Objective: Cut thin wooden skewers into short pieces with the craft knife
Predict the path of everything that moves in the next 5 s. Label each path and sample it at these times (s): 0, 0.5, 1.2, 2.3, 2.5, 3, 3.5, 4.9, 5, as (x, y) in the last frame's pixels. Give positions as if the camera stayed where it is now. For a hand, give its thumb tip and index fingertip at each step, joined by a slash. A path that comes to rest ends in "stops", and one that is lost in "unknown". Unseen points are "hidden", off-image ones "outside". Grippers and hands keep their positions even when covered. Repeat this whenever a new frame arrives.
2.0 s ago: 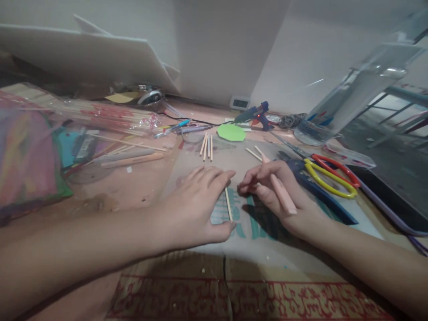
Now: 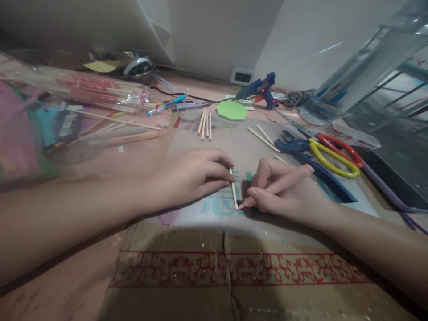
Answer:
pink pen-shaped craft knife: (276, 187) (276, 181) (282, 181) (276, 179) (277, 179) (277, 183) (276, 183) (275, 172) (275, 172)
left hand: (228, 183)/(232, 184) (228, 181)/(233, 183) (229, 181)/(233, 183) (228, 182)/(234, 182) (227, 182)/(232, 183) (228, 187)/(233, 188) (228, 186)/(234, 183) (233, 201)/(237, 166) (237, 216)/(236, 161)
right hand: (243, 191)/(249, 211) (240, 184)/(260, 201) (248, 179)/(256, 197) (242, 179)/(252, 194) (242, 180)/(253, 198) (241, 184)/(252, 201) (242, 186)/(252, 204) (241, 172)/(252, 187) (241, 171)/(254, 188)

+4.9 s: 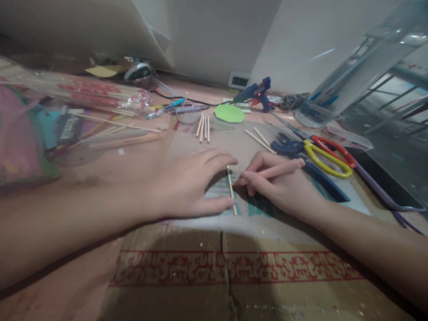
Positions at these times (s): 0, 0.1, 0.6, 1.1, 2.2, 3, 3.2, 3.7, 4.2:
pink pen-shaped craft knife: (270, 173) (271, 173) (283, 166) (270, 175) (271, 165) stops
left hand: (231, 202)/(234, 167) (235, 216)/(234, 163) (233, 214)/(236, 164) (233, 215)/(236, 162) (234, 220)/(239, 164) stops
right hand: (238, 173)/(249, 187) (238, 173)/(251, 189) (252, 164)/(250, 173) (240, 178)/(249, 189) (249, 166)/(254, 175) (246, 164)/(253, 176) (244, 163)/(251, 171) (246, 162)/(251, 177) (246, 166)/(250, 182)

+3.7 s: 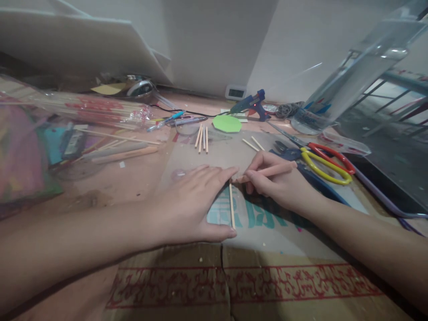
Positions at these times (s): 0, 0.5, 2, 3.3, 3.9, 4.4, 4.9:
pink pen-shaped craft knife: (265, 173) (266, 175) (265, 191) (270, 188) (270, 201) (266, 201) (265, 201)
left hand: (233, 231)/(237, 173) (234, 232)/(238, 173) (234, 234)/(236, 172) (231, 225)/(234, 175) (230, 226)/(233, 174) (225, 219)/(232, 172) (227, 221)/(231, 171)
right hand: (244, 172)/(250, 187) (244, 176)/(249, 192) (242, 195)/(251, 212) (245, 194)/(255, 206) (245, 211)/(250, 217) (243, 209)/(252, 217) (243, 207)/(250, 218)

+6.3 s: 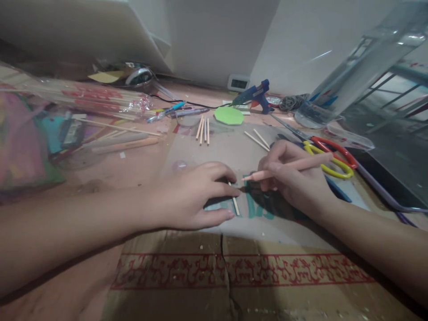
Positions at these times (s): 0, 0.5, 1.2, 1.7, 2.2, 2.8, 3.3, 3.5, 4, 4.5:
pink pen-shaped craft knife: (286, 168) (273, 191) (272, 190) (271, 192) (270, 191) (270, 192) (270, 191) (270, 193) (270, 197) (266, 190)
short wooden skewer piece: (235, 199) (230, 193) (229, 194) (228, 193) (224, 194) stops
left hand: (233, 215)/(241, 198) (227, 204)/(236, 190) (226, 187)/(230, 190) (227, 187)/(229, 190) (225, 183)/(225, 191) (224, 180)/(225, 187) stops
right hand: (260, 165)/(269, 172) (250, 197)/(256, 205) (248, 195)/(255, 214) (245, 202)/(246, 207) (244, 200)/(248, 209) (244, 198)/(249, 213) (245, 196)/(246, 212) (245, 198)/(249, 211) (243, 202)/(246, 210) (238, 192)/(244, 204)

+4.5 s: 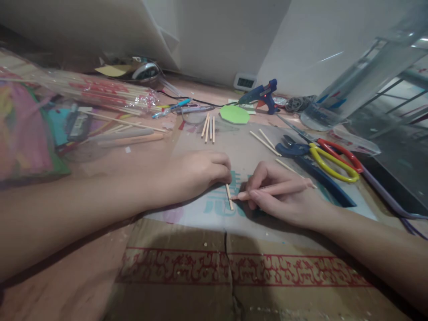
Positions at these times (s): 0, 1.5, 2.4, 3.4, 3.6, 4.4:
pink pen-shaped craft knife: (272, 190) (271, 189) (270, 185) (265, 185) (270, 185) (271, 189)
right hand: (244, 191)/(249, 203) (243, 197)/(253, 210) (240, 188)/(255, 198) (241, 187)/(250, 195) (246, 183)/(256, 191) (241, 193)/(253, 203)

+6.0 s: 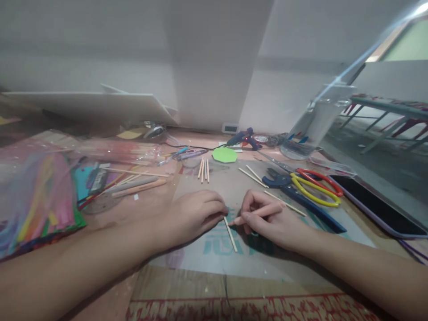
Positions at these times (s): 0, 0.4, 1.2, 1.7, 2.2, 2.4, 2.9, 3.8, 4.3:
pink pen-shaped craft knife: (257, 214) (258, 213) (259, 214) (260, 215) (260, 217) (261, 221) (260, 225) stops
right hand: (238, 216)/(246, 223) (240, 215)/(246, 222) (238, 216)/(249, 225) (238, 220)/(251, 230) (238, 221)/(251, 231) (238, 228)/(254, 236) (240, 232)/(253, 237) (238, 231)/(254, 240) (240, 232)/(252, 245)

